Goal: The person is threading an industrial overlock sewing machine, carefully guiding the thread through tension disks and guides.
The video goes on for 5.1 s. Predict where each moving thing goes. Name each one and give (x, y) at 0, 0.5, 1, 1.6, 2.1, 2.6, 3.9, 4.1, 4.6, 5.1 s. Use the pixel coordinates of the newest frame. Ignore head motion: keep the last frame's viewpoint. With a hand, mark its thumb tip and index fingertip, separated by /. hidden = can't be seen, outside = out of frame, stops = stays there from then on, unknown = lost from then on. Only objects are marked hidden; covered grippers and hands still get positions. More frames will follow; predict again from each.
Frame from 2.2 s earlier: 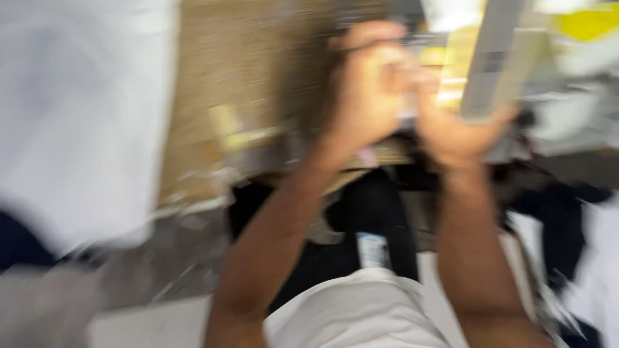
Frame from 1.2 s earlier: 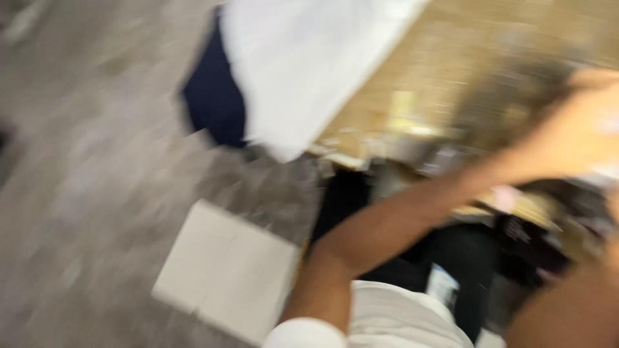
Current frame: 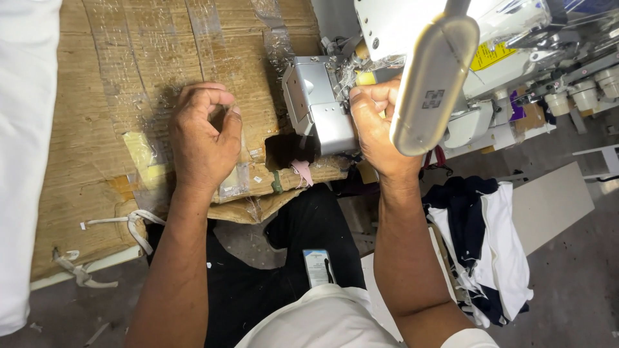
white sewing thread: (352, 92) (355, 91) (355, 92) (356, 95) (357, 94) (360, 95) (372, 115) (353, 158) (349, 150) (254, 149)
left hand: (231, 109)/(231, 102) (229, 109)/(231, 103) (230, 110)/(230, 102) (230, 110)/(230, 102) (230, 111)/(230, 103) (227, 111)/(227, 100) (255, 114)/(252, 108) (351, 165)/(348, 149) (356, 164)/(351, 168) (294, 148)/(286, 148)
right hand: (358, 91)/(359, 92) (359, 88)/(358, 89) (357, 89)/(357, 93) (357, 91)/(356, 90) (359, 96)/(357, 92) (363, 87)/(360, 94) (376, 113)/(380, 125) (370, 159)/(373, 156) (405, 185)/(404, 165) outside

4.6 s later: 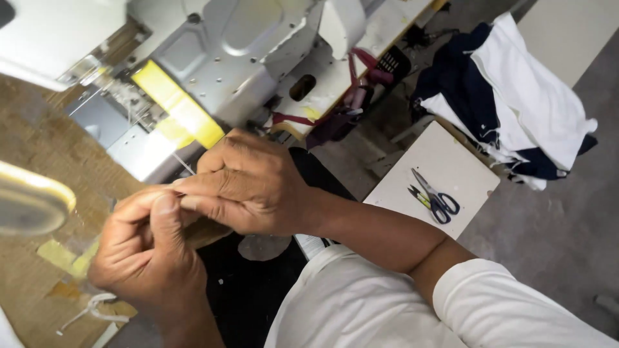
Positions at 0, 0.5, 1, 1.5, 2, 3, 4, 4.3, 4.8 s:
metal tweezers: hidden hidden hidden hidden hidden (360, 101) (403, 82) (405, 123) (276, 235)
white sewing thread: (182, 164) (108, 214) hidden hidden hidden (146, 181) (124, 125) (141, 139) (167, 160)
left hand: (163, 193)/(168, 196) (108, 208)/(120, 203) (102, 216)/(151, 206) (114, 219)/(127, 225) (124, 187)/(149, 170) (136, 205)/(133, 208) (337, 148)/(336, 116) (353, 166)/(337, 134) (255, 238)/(252, 235)
right hand: (191, 201)/(177, 182) (348, 332)/outside (351, 115)/(351, 109) unknown

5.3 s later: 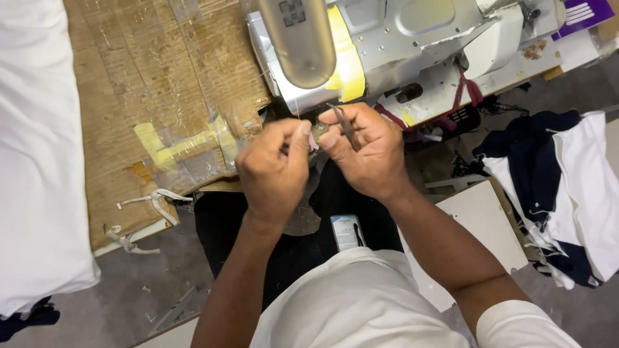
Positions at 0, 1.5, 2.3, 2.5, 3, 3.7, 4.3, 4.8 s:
metal tweezers: (346, 128) (399, 107) (360, 18) (357, 42) (349, 102) (349, 99) (392, 95) (413, 59)
white sewing thread: (311, 126) (319, 101) (310, 98) (319, 94) (319, 97) (323, 94) (313, 95) hidden
left hand: (304, 126)/(305, 129) (343, 132)/(350, 125) (324, 122)/(322, 116) (317, 112)/(318, 106) (310, 106)/(317, 100) (314, 108)/(321, 98) (304, 100)/(318, 99) (310, 73)/(333, 69)
right hand: (324, 131)/(325, 119) (368, 100)/(371, 112) (359, 30)/outside (379, 76)/(363, 37) (352, 102)/(352, 93) (349, 94)/(353, 100) (391, 104)/(387, 89) (355, 50)/(357, 73)

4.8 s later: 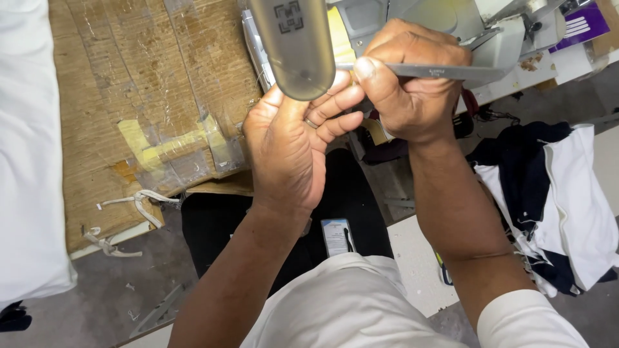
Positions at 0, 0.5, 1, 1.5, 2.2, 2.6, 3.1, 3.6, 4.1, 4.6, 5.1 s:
metal tweezers: (421, 71) (418, 55) (413, 43) (412, 42) (408, 42) (405, 42) (401, 41) (411, 40) (416, 33) stops
left hand: (312, 79)/(336, 75) (270, 103)/(273, 72) (277, 76)/(278, 49) (279, 54)/(282, 21) (278, 53)/(247, 0) (303, 51)/(290, 46) (310, 64)/(288, 65) (302, 59)/(283, 63) (300, 54)/(280, 48) (289, 46)/(281, 50) (291, 44)/(279, 34)
right hand: (361, 58)/(361, 81) (365, 34)/(363, 61) (354, 25)/(363, 64) (350, 23)/(360, 62) (349, 21)/(351, 55) (349, 20)/(349, 50) (351, 20)/(356, 56) (359, 22)/(364, 52) (370, 14)/(365, 42) (373, 11)/(366, 42) (371, 12)/(364, 46)

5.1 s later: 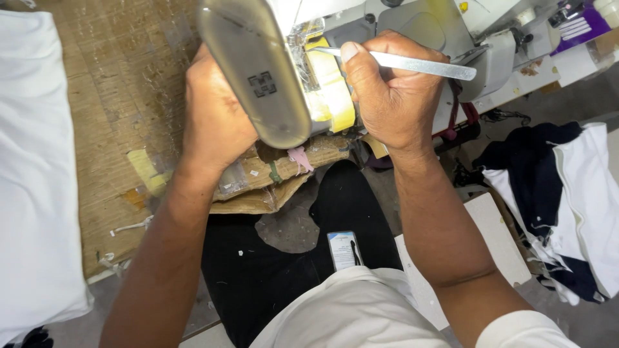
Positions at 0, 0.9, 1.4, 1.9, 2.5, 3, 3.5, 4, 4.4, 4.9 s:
metal tweezers: (399, 62) (401, 67) (402, 65) (409, 68) (413, 75) (412, 76) (412, 91) (290, 231) (243, 127) hidden
hinged silver machine cover: hidden hidden hidden hidden (261, 107) (255, 108) (240, 97) (232, 111) stops
left hand: (281, 76)/(268, 69) (276, 69)/(268, 59) (244, 60)/(240, 33) (240, 55)/(255, 48) (267, 58)/(277, 60) (269, 62)/(277, 62) (233, 66)/(263, 71) (269, 210)/(276, 205) (224, 136)/(237, 119) (231, 82)/(226, 95)
right hand: (353, 45)/(349, 76) (355, 45)/(354, 71) (361, 45)/(356, 71) (375, 47)/(364, 70) (378, 52)/(368, 79) (374, 54)/(367, 82) (371, 64)/(366, 92) (278, 215)/(278, 199) (290, 224)/(284, 206) (338, 220)/(336, 206)

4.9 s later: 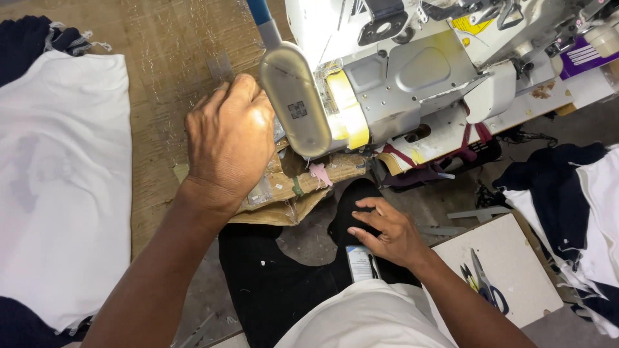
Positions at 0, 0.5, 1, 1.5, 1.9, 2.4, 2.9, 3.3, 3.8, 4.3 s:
metal tweezers: hidden hidden hidden hidden hidden (329, 228) (370, 226) (421, 215) (456, 278) (458, 279)
left hand: (264, 104)/(259, 114) (272, 105)/(261, 127) (267, 113)/(259, 119) (266, 110)/(266, 128) (249, 117)/(247, 117) (320, 225)/(323, 215) (275, 123)/(275, 127) (267, 78)/(278, 91) unknown
right hand: (353, 227)/(352, 214) (349, 227)/(348, 215) (350, 227)/(349, 216) (352, 226)/(350, 215) (354, 222)/(353, 211) (332, 247)/(320, 233) (371, 228)/(361, 228) (420, 218)/(413, 214) (461, 285)/(464, 290) (460, 288)/(467, 287)

